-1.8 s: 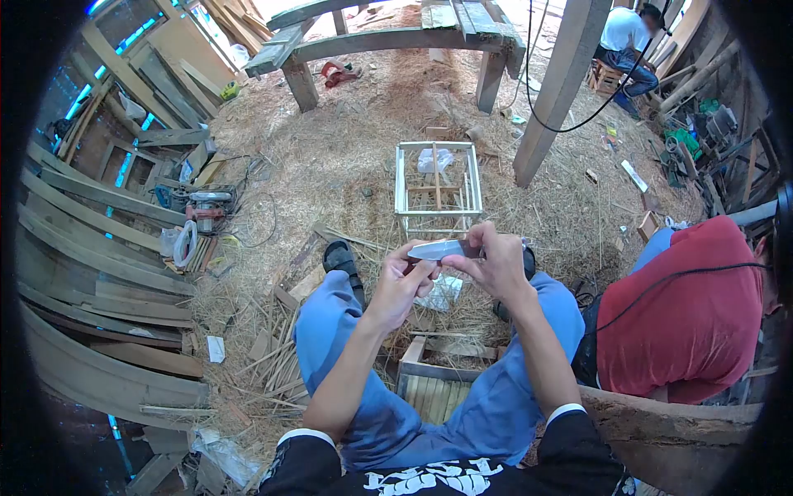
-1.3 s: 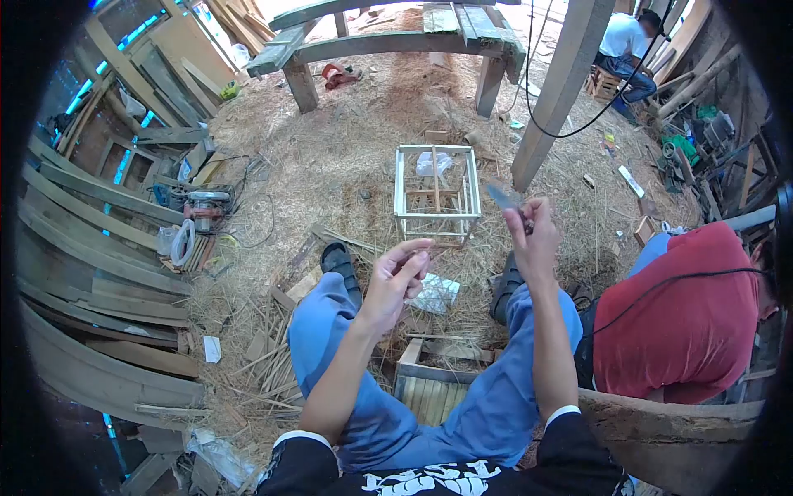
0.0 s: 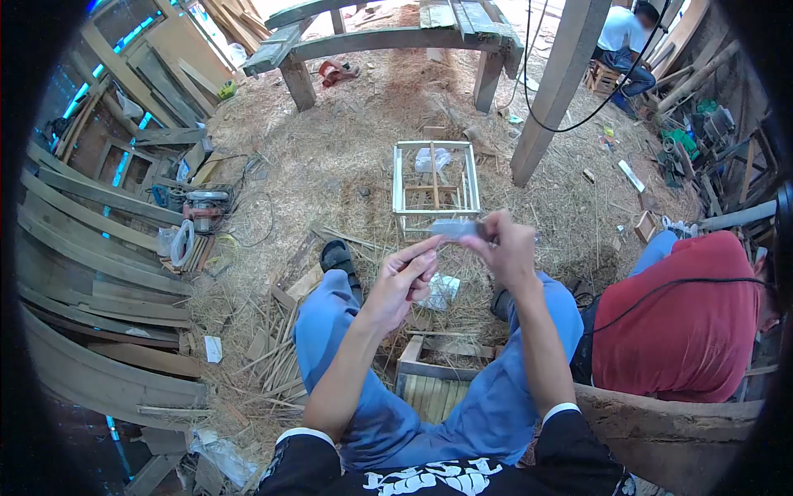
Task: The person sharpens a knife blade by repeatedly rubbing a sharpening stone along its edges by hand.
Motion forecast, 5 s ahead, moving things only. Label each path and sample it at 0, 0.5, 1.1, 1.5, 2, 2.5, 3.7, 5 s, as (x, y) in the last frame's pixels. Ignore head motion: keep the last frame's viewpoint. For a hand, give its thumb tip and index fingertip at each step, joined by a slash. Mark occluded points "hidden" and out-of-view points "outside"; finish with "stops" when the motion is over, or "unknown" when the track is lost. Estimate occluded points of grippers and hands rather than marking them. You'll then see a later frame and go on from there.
knife with dark handle: (468, 229) (476, 230) (518, 206) (480, 227) (487, 220) (441, 256) (460, 245) (474, 223)
thin bamboo stick: (444, 243) (437, 239) (467, 229) (451, 241) (461, 238) hidden (439, 254) (458, 244)
left hand: (430, 256)/(440, 237) (424, 255)/(431, 237) (443, 258)/(448, 240) (442, 257)/(450, 240) (444, 261)/(450, 247) (430, 265)/(440, 241) (428, 259)/(438, 240) (440, 260)/(451, 250)
right hand: (460, 238)/(488, 229) (467, 238)/(489, 223) (496, 203)/(493, 208) (459, 231)/(459, 230) (479, 216)/(476, 212) (427, 269)/(444, 251) (443, 260)/(478, 244) (469, 230)/(469, 212)

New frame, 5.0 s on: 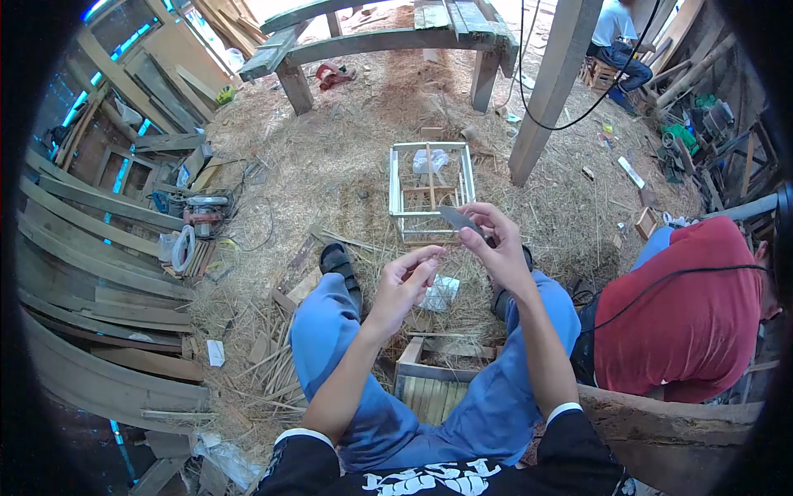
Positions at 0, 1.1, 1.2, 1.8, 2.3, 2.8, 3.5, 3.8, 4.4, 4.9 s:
knife with dark handle: (466, 224) (460, 238) (494, 205) (468, 232) (480, 220) (496, 218) (498, 212) (452, 236) (444, 255) (470, 226)
thin bamboo stick: (451, 246) (445, 247) (452, 244) (441, 232) (445, 235) (454, 233) (431, 235) (426, 244) (438, 239) (449, 235)
left hand: (433, 262)/(444, 252) (433, 264)/(441, 249) (433, 269)/(441, 252) (428, 256)/(432, 238) (425, 256)/(433, 238) (429, 257)/(436, 241) (414, 253)/(421, 235) (419, 254)/(427, 237) (429, 267)/(438, 269) (426, 259)/(440, 240)
right hand: (461, 231)/(461, 213) (459, 244)/(461, 222) (486, 217)/(489, 201) (446, 238)/(449, 227) (463, 221)/(464, 222) (475, 211)/(477, 216) (483, 207)/(494, 203) (438, 248)/(451, 229) (434, 269)/(449, 247) (457, 235)/(480, 228)

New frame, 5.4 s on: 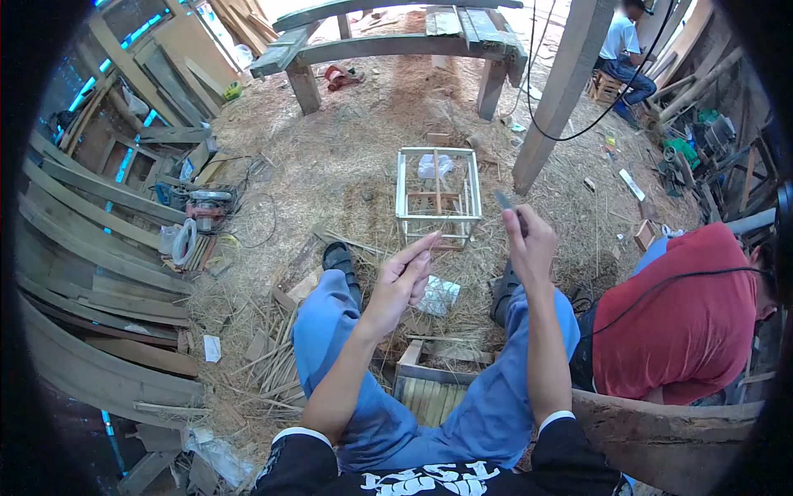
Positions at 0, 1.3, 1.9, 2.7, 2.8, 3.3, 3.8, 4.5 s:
knife with dark handle: (509, 208) (455, 258) (529, 202) (461, 255) (463, 256) (458, 259) (470, 251) (488, 224)
thin bamboo stick: (449, 229) hidden (473, 241) hidden hidden hidden (462, 250) (464, 238)
left hand: (426, 256)/(436, 235) (440, 267)/(453, 243) (451, 277)/(464, 253) (444, 265)/(457, 248) (446, 268)/(459, 255) (446, 272)/(456, 247) (446, 271)/(456, 247) (445, 262)/(453, 239)
right hand: (504, 210)/(513, 216) (443, 273)/(459, 250) (517, 208)/(526, 209) (445, 271)/(459, 248) (449, 270)/(465, 247) (445, 275)/(462, 253) (457, 261)/(480, 246) (478, 228)/(491, 225)

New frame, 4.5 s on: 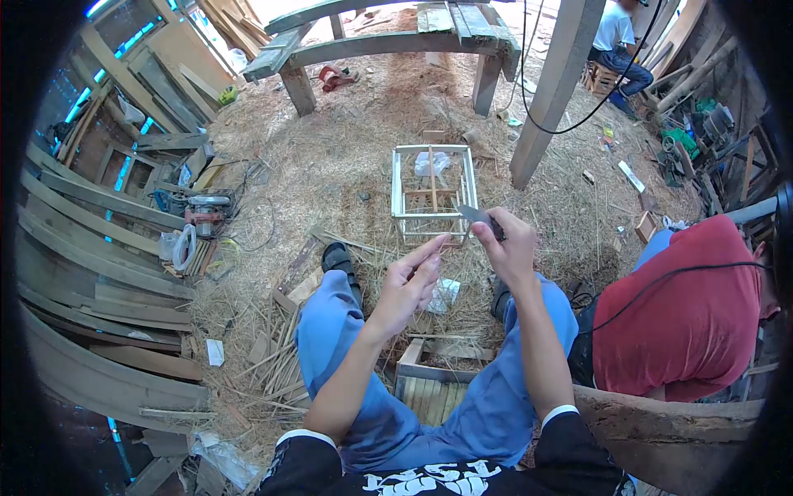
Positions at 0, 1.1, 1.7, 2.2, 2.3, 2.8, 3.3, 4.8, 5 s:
knife with dark handle: (481, 221) (500, 214) (454, 228) (444, 250) (445, 252) (453, 254) (468, 240) (483, 226) (455, 249)
thin bamboo stick: (456, 236) (469, 230) (454, 233) (457, 226) (460, 226) (470, 221) (468, 229) stops
left hand: (437, 261)/(445, 237) (446, 266)/(456, 251) (436, 260)/(444, 243) (431, 259)/(442, 241) (432, 260)/(444, 242) (436, 266)/(450, 244) (444, 268)/(453, 249) (439, 266)/(452, 254) (433, 265)/(445, 248)
right hand: (471, 225)/(484, 222) (484, 206)/(479, 216) (449, 239)/(456, 230) (433, 263)/(441, 243) (433, 268)/(445, 246) (441, 270)/(457, 246) (454, 251)/(467, 231) (469, 235)/(486, 220) (447, 256)/(463, 239)

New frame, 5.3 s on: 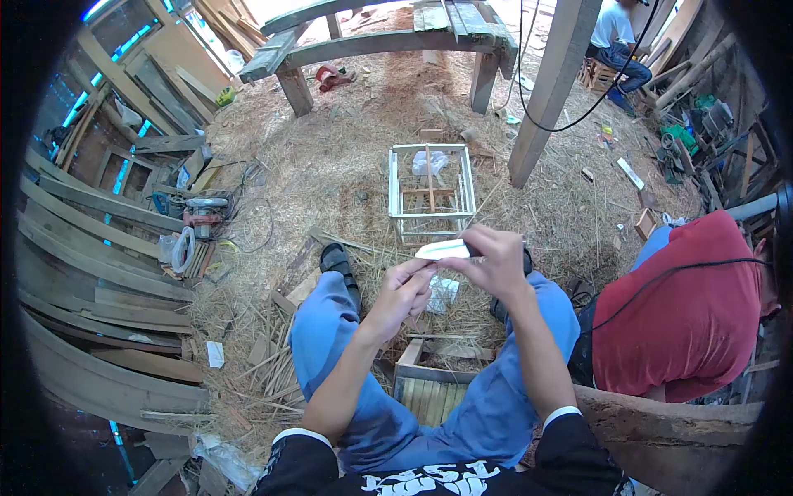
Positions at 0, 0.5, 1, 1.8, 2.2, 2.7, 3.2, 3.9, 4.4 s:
knife with dark handle: (455, 249) (480, 220) (506, 205) (526, 206) (508, 209) (519, 208) (515, 206) (486, 220) (464, 238)
thin bamboo stick: (471, 221) (468, 223) (472, 227) (474, 223) (471, 224) (474, 221) (477, 215) (476, 209) (469, 204)
right hand: (446, 256)/(463, 238) (463, 233)/(482, 224) (492, 212)/(506, 212) (509, 197)/(498, 203) (485, 210)/(481, 209) (493, 204)/(488, 208) (492, 203)/(488, 206) (461, 226)/(460, 226) (447, 238)/(443, 233)

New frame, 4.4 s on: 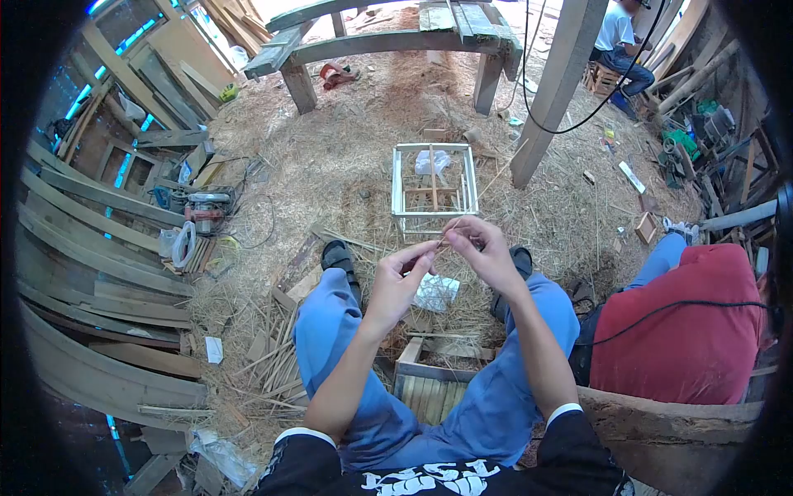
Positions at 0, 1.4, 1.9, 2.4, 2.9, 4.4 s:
knife with dark handle: (468, 236) (439, 254) (445, 249) (446, 255) stops
thin bamboo stick: (473, 202) (456, 221) stops
right hand: (451, 235)/(447, 230) (426, 265)/(442, 244) (431, 263)/(442, 240) (431, 268)/(450, 242) (428, 272)/(459, 250) (428, 273)/(456, 253)

